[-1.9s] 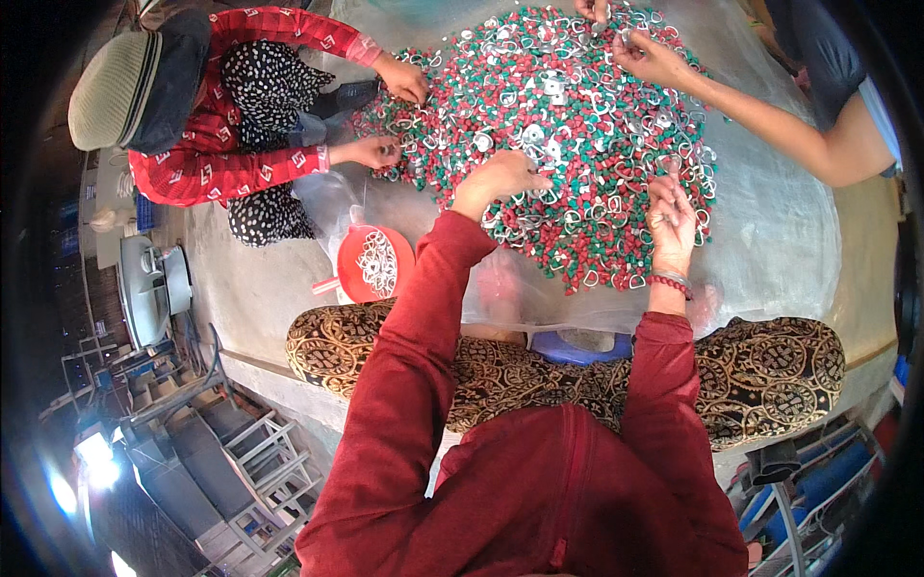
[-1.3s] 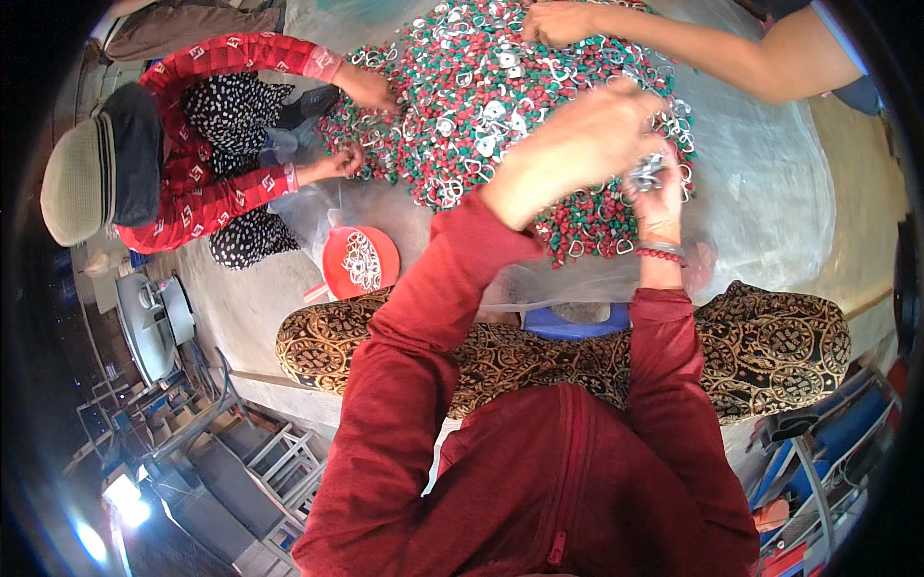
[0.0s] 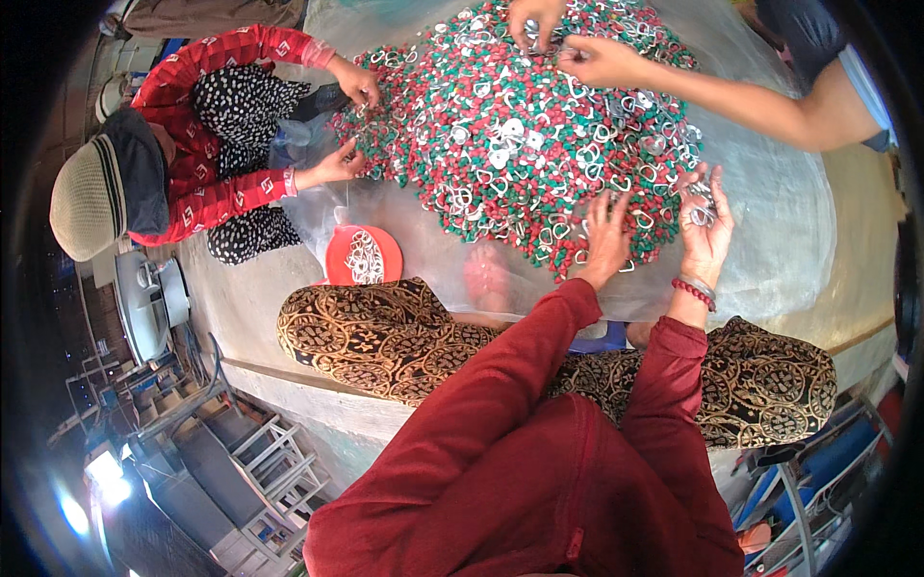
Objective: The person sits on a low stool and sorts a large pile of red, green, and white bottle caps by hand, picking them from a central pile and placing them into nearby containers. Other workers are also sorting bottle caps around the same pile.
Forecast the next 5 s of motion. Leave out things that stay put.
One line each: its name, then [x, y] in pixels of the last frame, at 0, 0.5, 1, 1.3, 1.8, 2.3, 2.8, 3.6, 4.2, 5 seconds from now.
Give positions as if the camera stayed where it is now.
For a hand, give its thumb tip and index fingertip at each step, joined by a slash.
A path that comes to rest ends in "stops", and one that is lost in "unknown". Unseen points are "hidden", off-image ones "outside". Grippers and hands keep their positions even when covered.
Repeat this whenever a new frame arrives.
handful of silver metal pieces: [700, 206] [691, 203] [694, 206] [688, 207] [669, 204] [644, 232] [646, 224] [651, 207] [658, 208] [658, 202]
left hand: [620, 234]/[626, 195] [502, 234]/[496, 215] [565, 226]/[560, 211] [572, 217]/[565, 209] [549, 200]/[564, 192] [574, 215]/[565, 209] [493, 147]/[517, 150] [559, 227]/[545, 220] [538, 225]/[534, 212] [549, 185]/[545, 184]
right hand: [715, 187]/[715, 166] [701, 190]/[705, 153] [712, 181]/[694, 169] [705, 184]/[690, 167] [680, 176]/[663, 165] [631, 207]/[633, 220] [592, 240]/[594, 224] [666, 173]/[645, 183] [661, 193]/[659, 167] [667, 180]/[660, 162]

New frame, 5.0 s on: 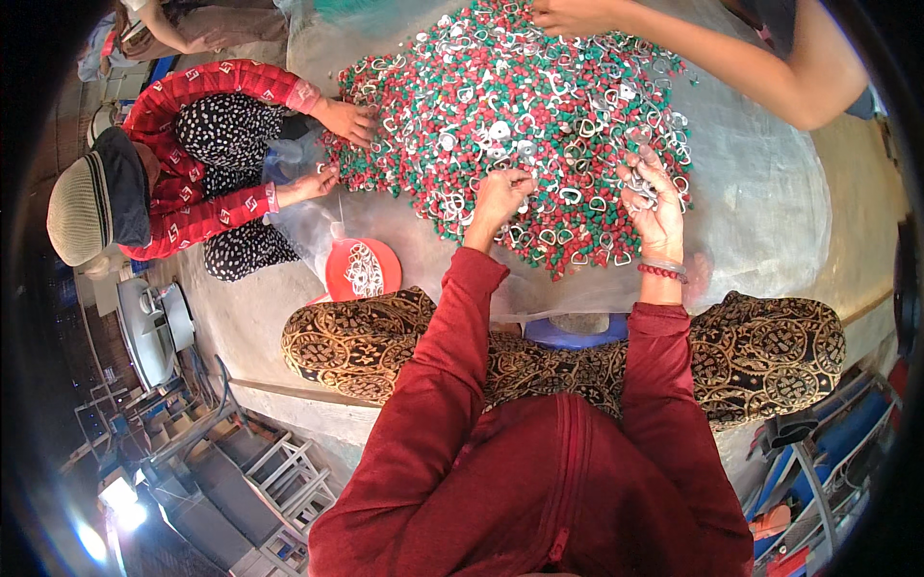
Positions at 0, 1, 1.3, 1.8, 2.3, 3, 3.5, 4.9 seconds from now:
handful of silver metal pieces: [641, 186] [661, 186] [600, 201] [552, 165] hidden hidden hidden hidden
left hand: [535, 182]/[531, 183] [569, 187]/[562, 177] [589, 186]/[588, 164] [512, 221]/[504, 206] [502, 195]/[511, 190] [527, 204]/[516, 186] [434, 149]/[433, 133] [516, 180]/[509, 177]
right hand: [647, 164]/[639, 148] [647, 179]/[649, 161] [612, 159]/[577, 162] [548, 137]/[534, 136] outside [633, 116]/[626, 103] [545, 207]/[529, 189] [564, 178]/[552, 156]

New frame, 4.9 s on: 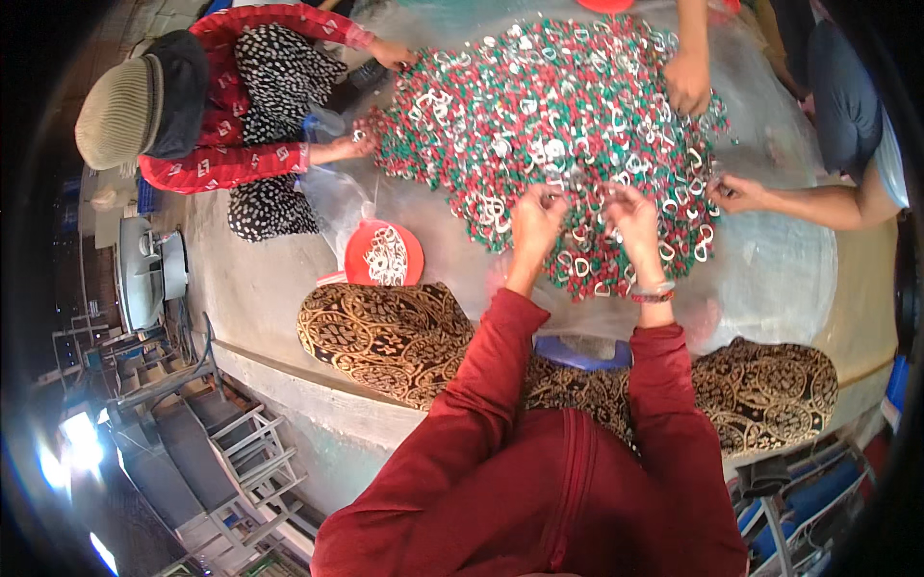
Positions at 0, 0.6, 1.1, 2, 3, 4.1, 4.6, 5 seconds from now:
small bunch of silver D-rings: hidden [674, 222] [665, 216] [694, 224] hidden hidden hidden hidden
bunch of round silver metal discs: hidden hidden hidden hidden hidden [724, 246] [673, 231] [669, 210]
left hand: [564, 200]/[557, 196] [612, 250]/[604, 230] [561, 208]/[564, 202] [566, 236]/[558, 230] [572, 219]/[570, 215] [595, 203]/[600, 192] [587, 154]/[587, 143] [584, 207]/[583, 185]
right hand: [611, 209]/[603, 185] [676, 204]/[674, 185] [675, 214]/[681, 177] [727, 215]/[710, 191] outside [757, 240]/[744, 200] [684, 209]/[673, 196] [685, 198]/[672, 182]

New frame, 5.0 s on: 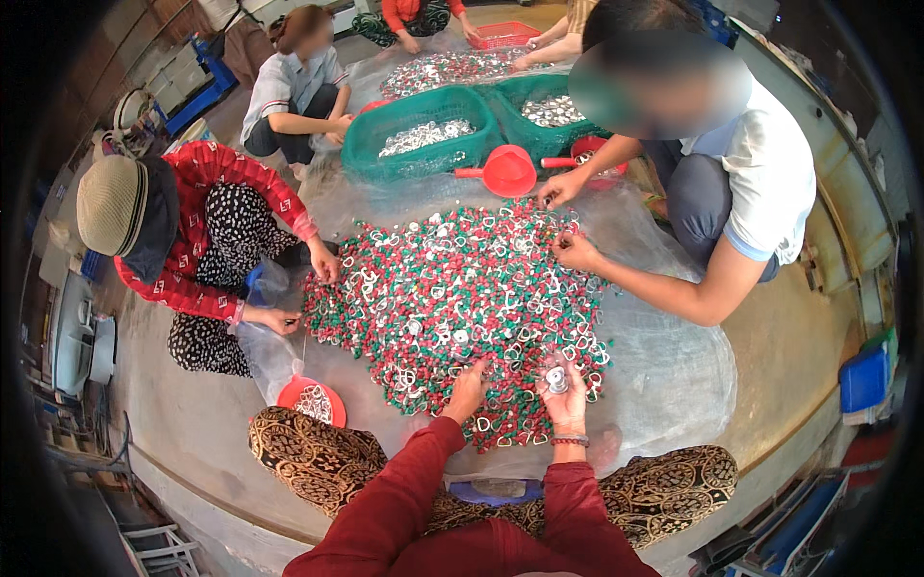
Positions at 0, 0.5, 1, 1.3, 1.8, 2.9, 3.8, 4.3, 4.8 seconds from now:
bunch of round silver metal discs: [556, 378] [541, 377] [549, 378] [550, 381] [542, 377] [562, 380] [554, 385] [547, 389] [511, 386]
left hand: [487, 382]/[485, 364] [488, 346]/[484, 333] [464, 352]/[463, 337] [486, 349]/[480, 346] [496, 352]/[490, 342] [474, 368]/[465, 364] [466, 355]/[467, 345] [460, 350]/[457, 343] [499, 358]/[503, 350]
right hand: [569, 366]/[559, 353] [545, 359]/[535, 347] [561, 360]/[539, 344] [550, 370]/[544, 344] [554, 355]/[535, 348] [577, 361]/[558, 347] [565, 362]/[556, 363] [561, 361]/[550, 366] [529, 361]/[510, 363]

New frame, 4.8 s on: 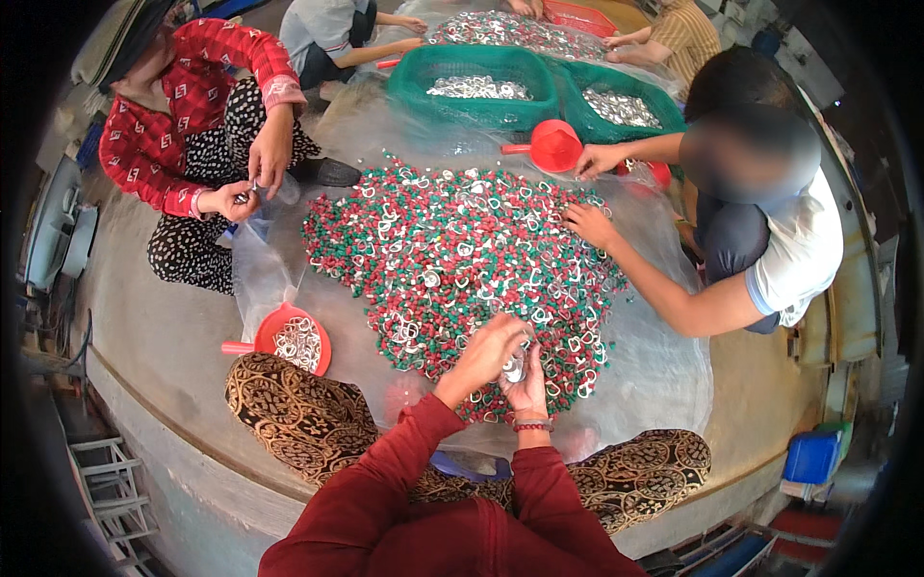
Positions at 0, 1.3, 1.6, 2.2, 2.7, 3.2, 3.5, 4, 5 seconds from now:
bunch of round silver metal discs: [514, 366] [522, 358] [521, 355] hidden hidden [534, 368] [536, 367] [496, 345] hidden
left hand: [522, 340]/[526, 333] [468, 358]/[481, 317] [433, 360]/[443, 323] [480, 372]/[480, 348] [535, 363]/[546, 341] [533, 329]/[538, 313] [502, 118]/[492, 97] [396, 306]/[406, 288] [405, 350]/[412, 326]
right hand: [538, 346]/[519, 343] [546, 342]/[527, 331] [546, 339]/[525, 329] [501, 327]/[459, 338] [571, 326]/[523, 325] [552, 345]/[544, 352] [544, 350]/[540, 352] [504, 330]/[497, 320] [581, 289]/[563, 275]

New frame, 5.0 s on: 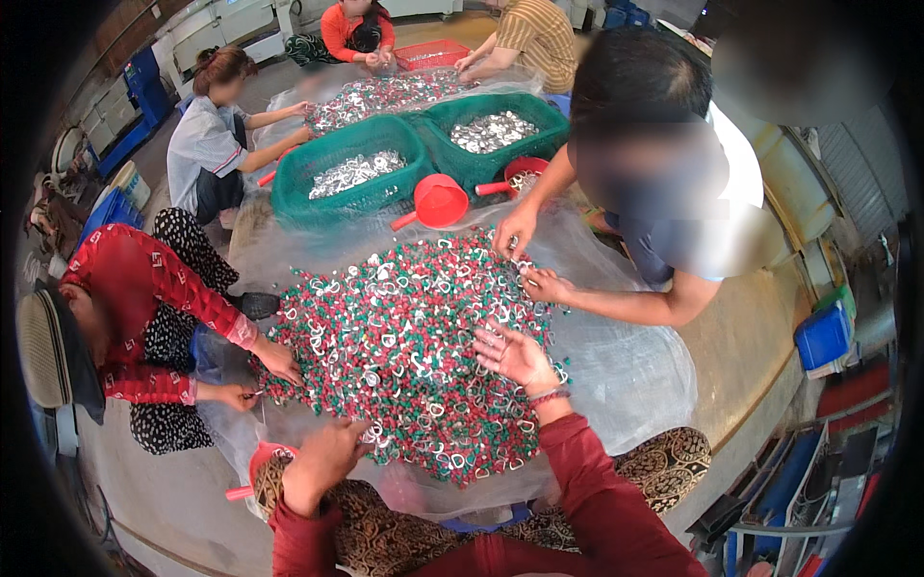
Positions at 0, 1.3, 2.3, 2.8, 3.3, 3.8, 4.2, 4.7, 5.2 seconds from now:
left hand: [368, 451]/[366, 429] [427, 417]/[416, 410] [445, 462]/[437, 447] [438, 455]/[430, 447] [466, 414]/[458, 407] [460, 454]/[446, 439] [435, 422]/[434, 421] [472, 431]/[455, 433] [466, 430]/[458, 440]
right hand: [507, 332]/[487, 325] [551, 403]/[550, 394] [525, 426]/[529, 422] [511, 408]/[507, 406] [527, 398]/[498, 402] [528, 404]/[525, 401] [546, 416]/[542, 416] [508, 463]/[521, 460] [500, 462]/[515, 453]

